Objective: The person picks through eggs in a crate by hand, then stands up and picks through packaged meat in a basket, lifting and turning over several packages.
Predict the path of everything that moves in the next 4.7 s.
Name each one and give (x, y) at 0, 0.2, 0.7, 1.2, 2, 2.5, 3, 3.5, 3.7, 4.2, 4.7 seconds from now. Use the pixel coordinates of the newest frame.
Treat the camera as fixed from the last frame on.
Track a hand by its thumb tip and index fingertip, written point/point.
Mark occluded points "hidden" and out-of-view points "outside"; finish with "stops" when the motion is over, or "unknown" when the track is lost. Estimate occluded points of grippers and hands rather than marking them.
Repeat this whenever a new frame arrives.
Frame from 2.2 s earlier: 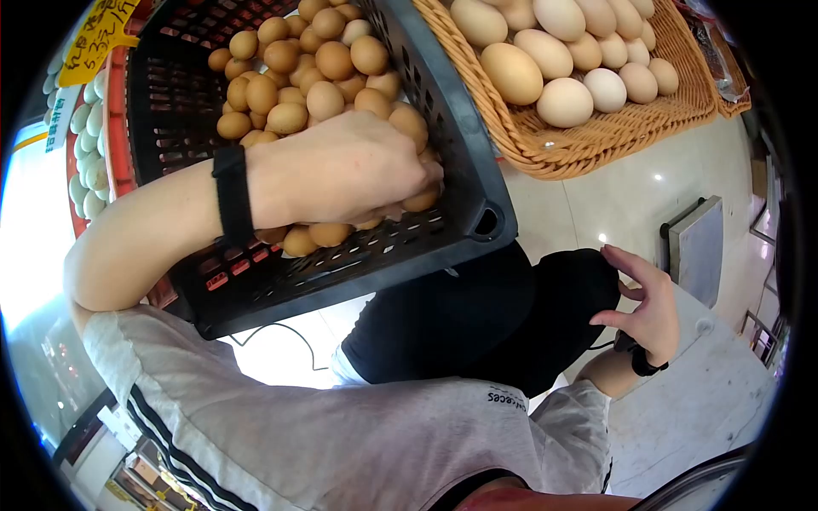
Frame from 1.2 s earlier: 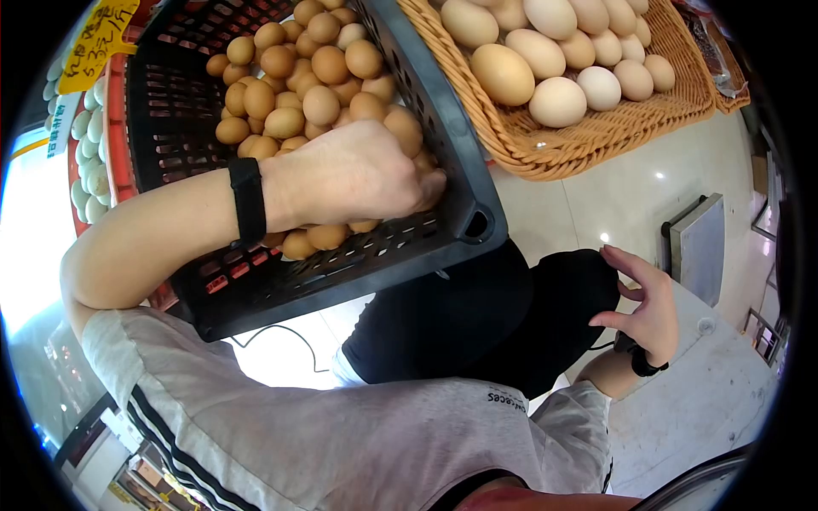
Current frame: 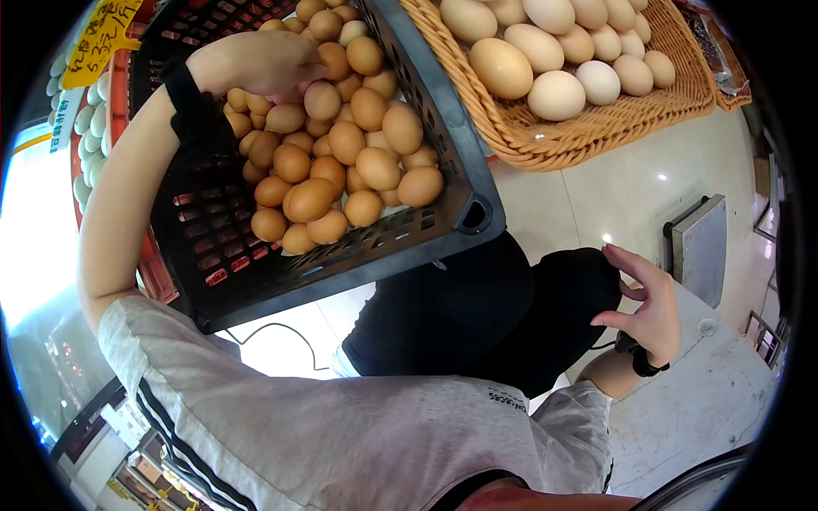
left hand: (319, 75)/(298, 84) (327, 87)/(301, 81) (300, 128)/(287, 108) (285, 118)/(271, 115) (288, 106)/(282, 90) (273, 137)/(275, 106) (279, 137)/(266, 115) (285, 133)/(275, 115) (279, 123)/(271, 108) (288, 123)/(289, 108) (289, 125)/(294, 116)

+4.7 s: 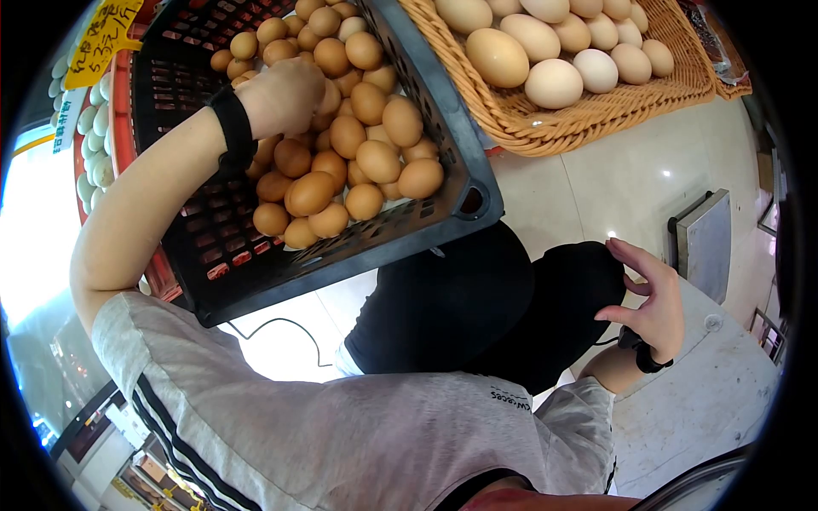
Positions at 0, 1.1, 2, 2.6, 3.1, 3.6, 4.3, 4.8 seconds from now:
left hand: (290, 120)/(295, 112) (282, 42)/(287, 29) (278, 53)/(264, 31) (251, 96)/(236, 81) (225, 89)/(216, 80) (237, 93)/(224, 87) (235, 92)/(215, 86) (274, 113)/(245, 123)

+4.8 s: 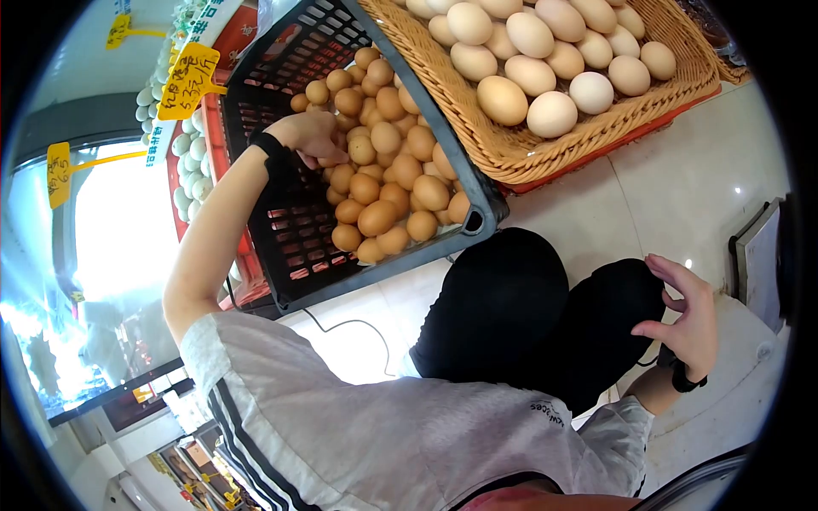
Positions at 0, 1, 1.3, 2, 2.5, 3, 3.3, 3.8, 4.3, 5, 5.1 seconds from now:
left hand: (346, 152)/(324, 160) (336, 111)/(317, 97) (338, 127)/(334, 90) (332, 124)/(329, 92) (331, 114)/(325, 109) (326, 120)/(326, 95) (312, 107)/(310, 92) (333, 156)/(309, 150) (319, 168)/(302, 161) (317, 176)/(308, 158) (316, 175)/(306, 159)

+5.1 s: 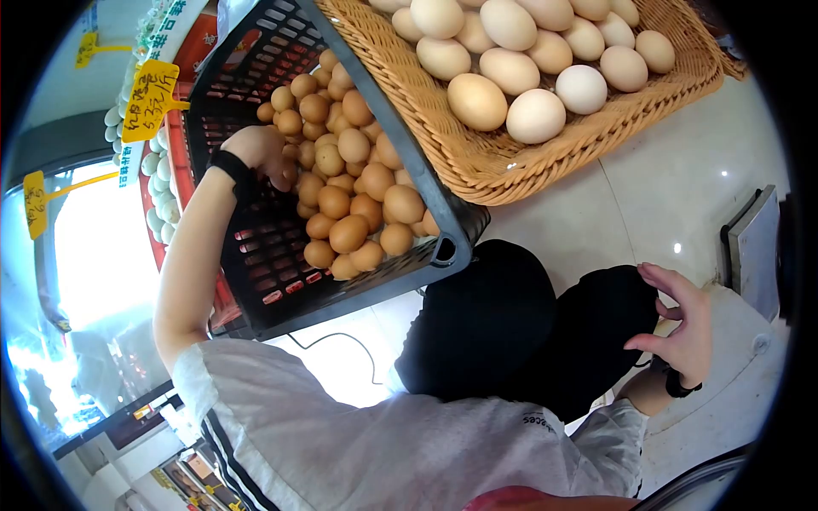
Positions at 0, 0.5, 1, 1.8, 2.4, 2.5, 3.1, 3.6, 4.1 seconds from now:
left hand: (285, 189)/(274, 171) (312, 205)/(293, 196) (310, 206)/(288, 198) (307, 203)/(298, 195) (296, 203)/(278, 192) (288, 200)/(275, 190) (287, 199)/(287, 182) (286, 208)/(283, 188) (337, 166)/(316, 150)

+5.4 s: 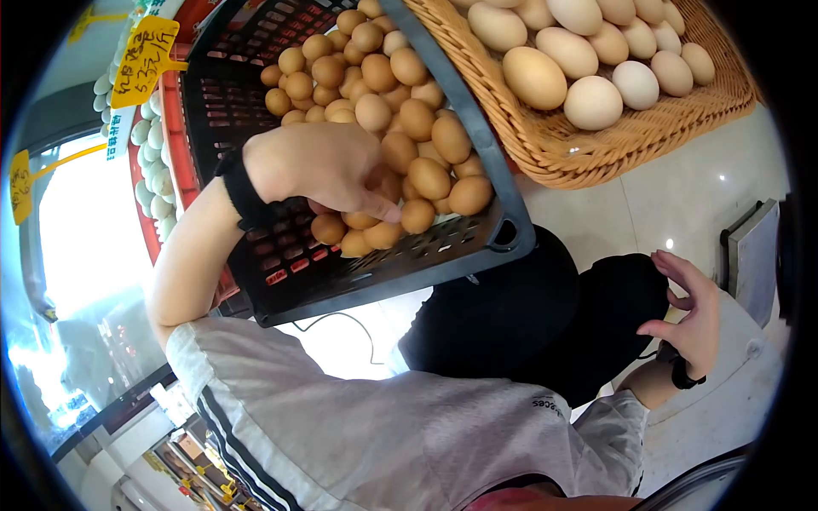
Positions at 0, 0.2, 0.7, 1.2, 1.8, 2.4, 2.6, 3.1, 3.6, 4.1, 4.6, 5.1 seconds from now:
large brown egg: (363, 213) (379, 206) (311, 131) (313, 131) (315, 139) (317, 138) (317, 139) (320, 149) (322, 155) (320, 157) hidden hidden
left hand: (377, 214)/(341, 191) (384, 223)/(372, 193) (304, 142)/(313, 123) (307, 141)/(322, 113) (298, 146)/(319, 124) (310, 138)/(323, 117) (311, 147)/(322, 118) (315, 150)/(314, 131) (309, 161)/(319, 135) (317, 159)/(318, 136) (337, 195)/(311, 181) (357, 168)/(333, 153)

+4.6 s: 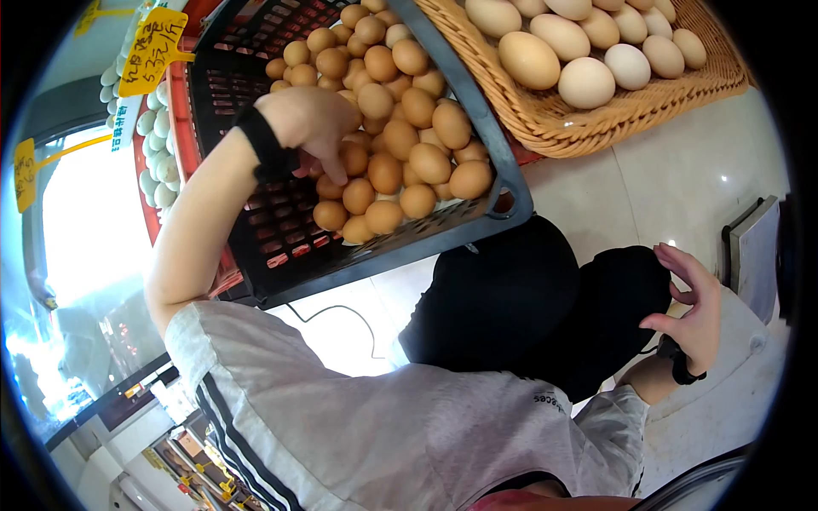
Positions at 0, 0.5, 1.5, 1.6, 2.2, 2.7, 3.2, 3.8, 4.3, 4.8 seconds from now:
left hand: (339, 180)/(314, 166) (359, 154)/(335, 140) (381, 135)/(380, 117) (388, 134)/(388, 113) (402, 155)/(410, 124) (408, 152)/(419, 145) (406, 147)/(405, 147) (399, 157)/(404, 149) (408, 159)/(438, 141) (374, 215)/(366, 196)

